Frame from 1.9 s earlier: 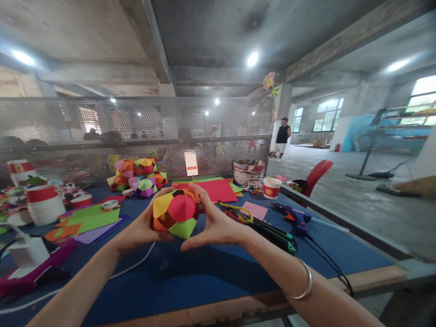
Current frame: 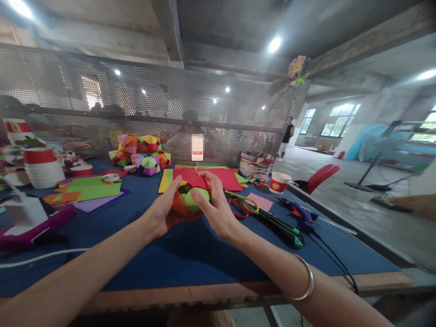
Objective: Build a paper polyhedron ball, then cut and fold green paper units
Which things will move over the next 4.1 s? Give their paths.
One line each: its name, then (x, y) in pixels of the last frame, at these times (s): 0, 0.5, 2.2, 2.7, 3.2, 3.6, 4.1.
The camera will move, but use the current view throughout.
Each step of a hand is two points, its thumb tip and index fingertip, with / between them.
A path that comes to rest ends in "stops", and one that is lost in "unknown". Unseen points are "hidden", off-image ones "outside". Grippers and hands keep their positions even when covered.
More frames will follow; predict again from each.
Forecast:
multicolored paper ball: (189, 197) (190, 198) (198, 188) (196, 192) (195, 189) (200, 196) (201, 200)
left hand: (184, 179)/(194, 184) (182, 179)/(191, 182) (197, 195)/(187, 162) (195, 195)/(191, 170) (196, 198)/(191, 169) (205, 220)/(205, 179) (190, 199)/(199, 170)

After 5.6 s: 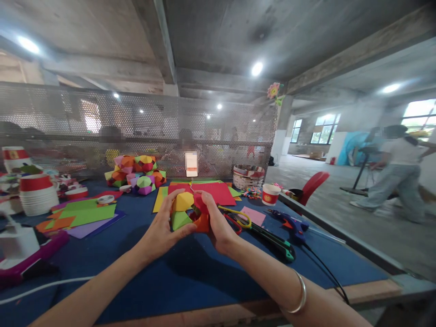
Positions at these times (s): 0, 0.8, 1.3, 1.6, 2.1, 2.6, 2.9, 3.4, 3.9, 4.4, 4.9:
multicolored paper ball: (189, 213) (189, 219) (187, 222) (188, 221) (189, 220) (181, 216) (181, 217) (192, 210) (192, 212) (186, 207) (181, 206)
left hand: (195, 222)/(184, 190) (179, 210)/(187, 201) (181, 210)/(188, 203) (183, 209)/(188, 201) (186, 205)/(187, 202) (177, 198)/(183, 201) (175, 197)/(187, 202) (187, 207)/(188, 206) (190, 209)/(191, 206) (176, 198)/(184, 204) (175, 204)/(178, 202)

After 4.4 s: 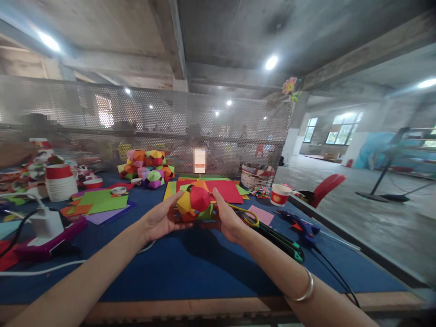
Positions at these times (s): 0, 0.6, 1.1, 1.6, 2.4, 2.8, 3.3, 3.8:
multicolored paper ball: (194, 202) (190, 201) (134, 160) (148, 160) (152, 159) (153, 159) (157, 157) (156, 157)
multicolored paper ball: (167, 173) (167, 173) (167, 173) (167, 173) (167, 173) (167, 173) (167, 173) (184, 174)
left hand: (186, 192)/(193, 199) (185, 198)/(187, 196) (146, 160)/(125, 151) (158, 163)/(141, 149) (158, 156)/(148, 150) (161, 164)/(142, 152) (170, 169)/(152, 151) (188, 165)/(183, 161)
right hand: (213, 186)/(199, 195) (212, 186)/(204, 192) (205, 193)/(202, 199) stops

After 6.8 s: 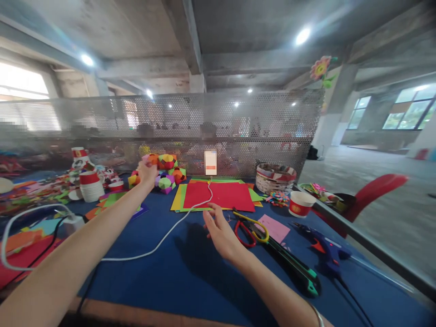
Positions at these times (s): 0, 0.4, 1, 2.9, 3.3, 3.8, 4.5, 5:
white charging cable: (168, 233) (200, 206) (180, 217) (169, 197) (164, 197) (163, 196) (167, 200) (166, 200)
red and yellow scissors: (251, 231) (251, 231) (243, 230) hidden (212, 217) stops
red paper sheet: hidden hidden hidden hidden hidden hidden (172, 267) (181, 269)
left hand: (159, 162)/(153, 161) (197, 208)/(199, 210) (183, 203)/(187, 208) (167, 202)/(172, 198) (162, 198)/(165, 195) (162, 198)/(165, 195) (166, 202)/(169, 201) (166, 202)/(169, 201)
right hand: (204, 210)/(204, 205) (202, 215)/(202, 208) (239, 224)/(240, 225) unknown

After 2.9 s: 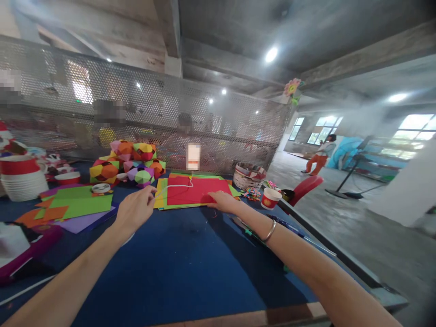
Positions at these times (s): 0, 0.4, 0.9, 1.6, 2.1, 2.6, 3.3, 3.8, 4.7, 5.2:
red paper sheet: hidden hidden hidden (166, 272) (175, 272) stops
yellow paper sheet: (161, 193) (161, 193) (161, 193) (161, 193) (161, 193) (161, 193) (161, 193) (161, 193) (161, 194) (185, 193)
left hand: (152, 199)/(157, 194) (145, 194)/(147, 190) (145, 194)/(147, 191) (149, 199)/(152, 197) (149, 199)/(152, 197) (149, 199)/(153, 197) (151, 199)/(154, 198) (152, 200)/(155, 200) (143, 197)/(150, 200) (150, 202)/(151, 193)

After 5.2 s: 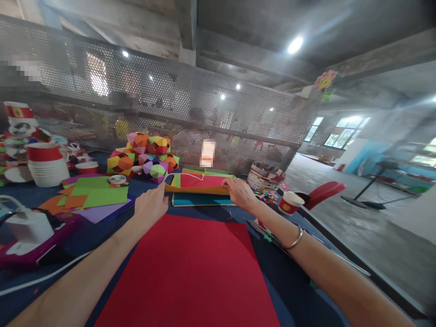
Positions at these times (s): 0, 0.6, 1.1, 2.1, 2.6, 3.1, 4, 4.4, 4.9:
white charging cable: (166, 184) (173, 190) (170, 201) (173, 188) (171, 176) (173, 173) (169, 184) stops
yellow paper sheet: (199, 190) (206, 213) (187, 275) stops
yellow paper sheet: hidden hidden hidden (258, 146) (224, 197) (211, 188) (220, 191) stops
left hand: (165, 197)/(166, 188) (164, 203)/(173, 198) (165, 210)/(172, 208) (191, 201)/(191, 185) (175, 187)/(172, 172) (176, 187)/(177, 171) (177, 202)/(179, 205) (176, 202)/(178, 207) (175, 198)/(177, 203)
right hand: (227, 184)/(222, 187) (239, 230)/(229, 233) (247, 307)/(251, 326) (277, 162)/(271, 160) (259, 207)/(241, 209) (237, 195)/(228, 196) (200, 204)/(197, 201) (203, 205)/(199, 201) (196, 205)/(195, 204)

